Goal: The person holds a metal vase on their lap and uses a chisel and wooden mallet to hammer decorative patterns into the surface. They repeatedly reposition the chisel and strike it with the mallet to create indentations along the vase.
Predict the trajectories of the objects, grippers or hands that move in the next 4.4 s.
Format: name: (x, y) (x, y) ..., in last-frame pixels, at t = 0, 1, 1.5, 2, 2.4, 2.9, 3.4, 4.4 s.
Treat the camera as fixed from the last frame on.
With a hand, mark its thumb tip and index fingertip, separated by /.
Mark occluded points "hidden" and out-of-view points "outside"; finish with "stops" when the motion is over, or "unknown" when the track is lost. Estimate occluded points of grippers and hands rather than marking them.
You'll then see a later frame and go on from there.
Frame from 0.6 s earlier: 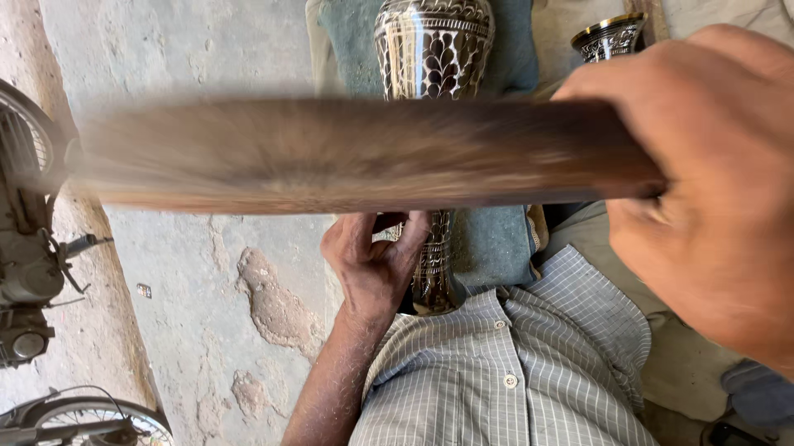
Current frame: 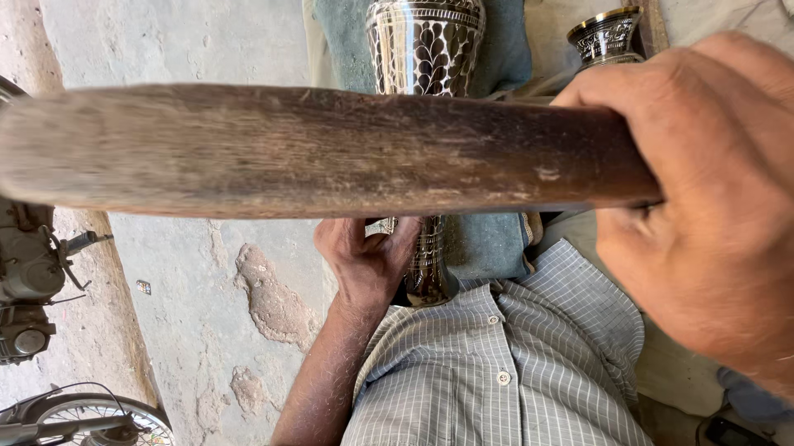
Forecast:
wooden stick mallet: (360, 151) (661, 92) outside (725, 193) (702, 212) (741, 222) outside (786, 290)
small metal chisel: hidden (411, 165) (470, 177) (488, 173) (484, 184) (492, 194) (501, 200) (522, 200)
left hand: (418, 199)/(396, 192) (427, 190)/(418, 156) (459, 207)/(496, 152) (469, 204)/(512, 147) (470, 214)/(521, 158) (472, 221)/(528, 172) (475, 224)/(539, 182) (502, 176)/(543, 177)
right hand: (592, 154)/(557, 94) (584, 211)/(597, 176) (690, 240)/(720, 210) (713, 246)/(729, 215) (707, 248)/(728, 229) (707, 261)/(725, 238) (752, 276)/(776, 273) (672, 259)/(696, 265)

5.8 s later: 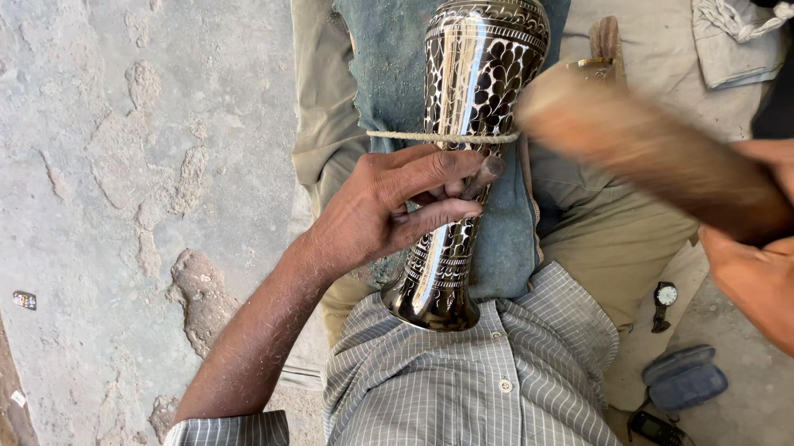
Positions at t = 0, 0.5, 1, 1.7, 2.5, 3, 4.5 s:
wooden stick mallet: (670, 161) (782, 160) outside (693, 219) (793, 266) (693, 238) (673, 249)
small metal chisel: (479, 181) (485, 188) (493, 192) (499, 201) (512, 186) (497, 186) (509, 214)
left hand: (470, 217)/(482, 163) (475, 222)/(497, 162) (482, 225)/(510, 175) (488, 224)/(524, 180) (494, 215)/(527, 167) (487, 216)/(514, 171) (497, 236)/(536, 192)
right hand: (712, 212)/(716, 206) (733, 232)/(737, 217) (727, 231)/(740, 213) (741, 241)/(753, 233) (741, 248)/outside (673, 225)/(686, 204) (613, 305)/(626, 289)

